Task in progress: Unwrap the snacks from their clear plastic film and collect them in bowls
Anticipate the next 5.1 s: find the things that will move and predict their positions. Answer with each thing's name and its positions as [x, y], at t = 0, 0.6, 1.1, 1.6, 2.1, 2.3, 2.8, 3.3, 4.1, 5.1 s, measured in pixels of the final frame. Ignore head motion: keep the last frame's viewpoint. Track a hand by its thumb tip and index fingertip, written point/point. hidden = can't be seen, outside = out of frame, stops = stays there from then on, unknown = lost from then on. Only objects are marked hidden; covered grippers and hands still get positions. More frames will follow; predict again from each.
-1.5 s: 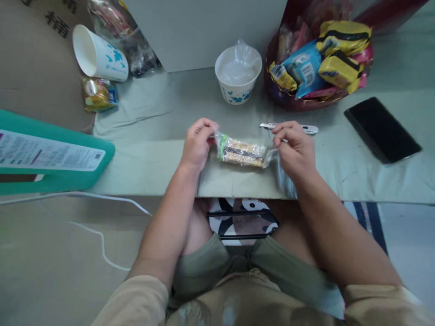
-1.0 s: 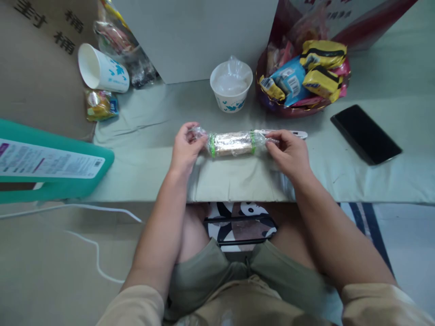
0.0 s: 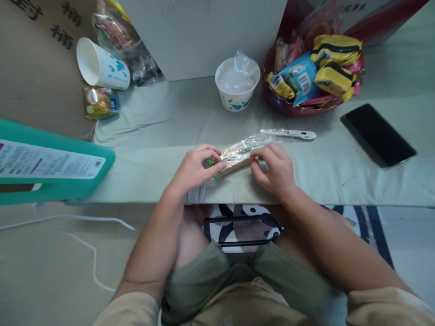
green-edged cracker packet: [235, 158] [234, 158] [263, 144] [263, 147] [278, 148] [340, 56] [309, 50] stops
clear plastic film: [241, 151] [226, 159] [215, 138] [220, 156] [199, 143] [197, 142] [228, 144] [214, 154] [224, 155] [223, 162]
left hand: [224, 164]/[221, 164] [202, 131]/[201, 153] [167, 125]/[168, 136] [210, 147]/[199, 155] [149, 108]/[165, 133] [155, 104]/[166, 130] [197, 138]/[194, 140] [170, 148]/[171, 144] [220, 192]/[220, 174] [196, 158]/[182, 158]
right hand: [254, 159]/[250, 159] [241, 159]/[237, 153] [257, 150]/[261, 140] [266, 144]/[257, 142] [270, 139]/[276, 130] [316, 60]/[342, 29] [222, 192]/[216, 177] [249, 172]/[248, 176] [271, 146]/[272, 150] [250, 149]/[250, 129]

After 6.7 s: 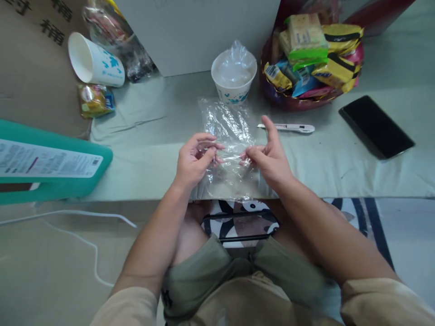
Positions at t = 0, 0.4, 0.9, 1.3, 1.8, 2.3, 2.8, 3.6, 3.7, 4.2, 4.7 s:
clear plastic film: [230, 149] [228, 152] [234, 157] [222, 140] [227, 141] [234, 143] [224, 142] [245, 157] [249, 159] [246, 148] [244, 148]
left hand: [217, 149]/[214, 140] [210, 155]/[211, 150] [212, 138]/[207, 147] [196, 130]/[196, 139] [199, 127]/[198, 139] [208, 130]/[204, 141] [200, 127]/[198, 137] [229, 139]/[226, 139] [240, 152]/[233, 146] [230, 147]/[225, 144] [218, 148]/[220, 139]
right hand: [243, 145]/[257, 117] [248, 155]/[242, 150] [259, 141]/[261, 132] [241, 155]/[247, 140] [255, 147]/[254, 148] [246, 152]/[252, 129] [264, 143]/[269, 128] [253, 160]/[260, 131] [259, 154]/[270, 124] [261, 147]/[262, 142] [256, 152]/[262, 138]

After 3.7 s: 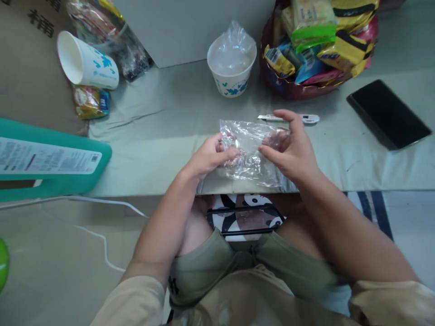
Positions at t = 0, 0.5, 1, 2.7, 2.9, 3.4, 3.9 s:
clear plastic film: [248, 151] [245, 139] [243, 140] hidden hidden hidden hidden
white paper bowl with teal leaves: [231, 64] [231, 64] [231, 64] [231, 64] [231, 64] [231, 64] [235, 76]
left hand: [238, 145]/[232, 139] [227, 139]/[223, 137] [215, 141]/[217, 132] unknown
right hand: [258, 146]/[271, 113] [260, 138]/[262, 133] [255, 144]/[262, 129] [244, 138]/[241, 146] [242, 138]/[240, 145] [210, 144]/[211, 151] [280, 106]/[284, 92]

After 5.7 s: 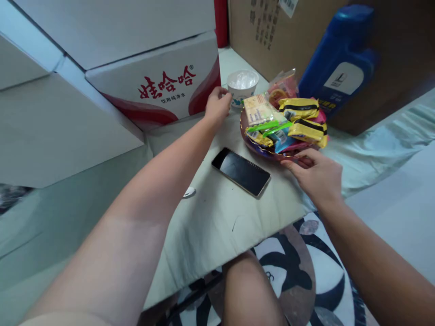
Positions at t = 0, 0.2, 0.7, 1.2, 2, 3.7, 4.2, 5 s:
dark red bowl of snacks: [283, 128] [267, 117] [257, 87] hidden hidden hidden [208, 84] [208, 84]
white paper bowl with teal leaves: outside outside outside outside outside outside outside [133, 170]
wrapped red sausage snacks: outside outside outside outside outside outside [28, 226] [64, 205]
left hand: [231, 96]/[231, 95] [233, 107]/[233, 107] [240, 95]/[238, 90] [202, 103]/[207, 135] outside outside outside [86, 249]/[73, 273]
right hand: [281, 162]/[290, 161] [262, 147]/[271, 147] [249, 112]/[257, 112] unknown

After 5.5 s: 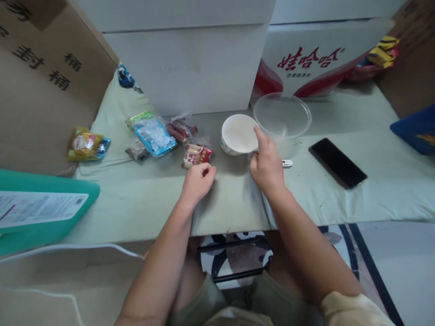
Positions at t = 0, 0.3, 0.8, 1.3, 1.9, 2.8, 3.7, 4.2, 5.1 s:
white utility knife: [285, 163] [285, 163] [285, 163] [272, 164] [250, 178] [287, 174] stops
red candy packets: [196, 156] [199, 150] [203, 165] [224, 172] [222, 178] [228, 179] [220, 183] [220, 183] [221, 175]
clear plastic film: [197, 153] [199, 147] [206, 163] [227, 171] [225, 177] [230, 179] [207, 176] [217, 182] [224, 176]
left hand: [214, 168]/[209, 178] [207, 158]/[205, 160] [204, 165]/[207, 156] [228, 176]/[216, 161] [226, 189]/[225, 167] [223, 175]/[219, 176] [191, 164]/[184, 167] [209, 177]/[203, 175] [196, 189]/[195, 165]
right hand: [255, 157]/[249, 134] [270, 149]/[274, 126] [253, 167]/[251, 152] [257, 170]/[254, 157] [249, 182]/[246, 179] [248, 181]/[243, 173] [242, 184]/[233, 183] [236, 185]/[228, 186] [263, 176]/[252, 162]

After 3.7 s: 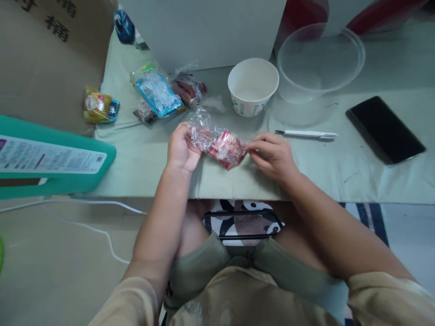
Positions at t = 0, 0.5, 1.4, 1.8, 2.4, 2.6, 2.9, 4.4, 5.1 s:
red candy packets: [226, 149] [227, 149] [228, 141] [229, 148] [237, 150] [242, 155] [252, 146] [302, 76] [302, 76]
clear plastic film: [212, 139] [223, 147] [231, 140] [230, 158] [233, 165] [231, 167] [219, 157] [212, 117] [238, 158]
left hand: [194, 124]/[187, 128] [214, 140]/[208, 138] [201, 154]/[200, 129] [218, 162]/[223, 146] [228, 149]/[226, 149] [231, 140]/[225, 149] [214, 123]/[218, 138] [181, 119]/[184, 133] [210, 194]/[220, 158]
right hand: [250, 150]/[241, 148] [244, 151]/[235, 152] [276, 140]/[265, 122] [240, 145]/[224, 142] [255, 171]/[251, 173] [246, 157]/[251, 142] [248, 152]/[254, 138] [243, 180]/[239, 145] [282, 131]/[284, 139]

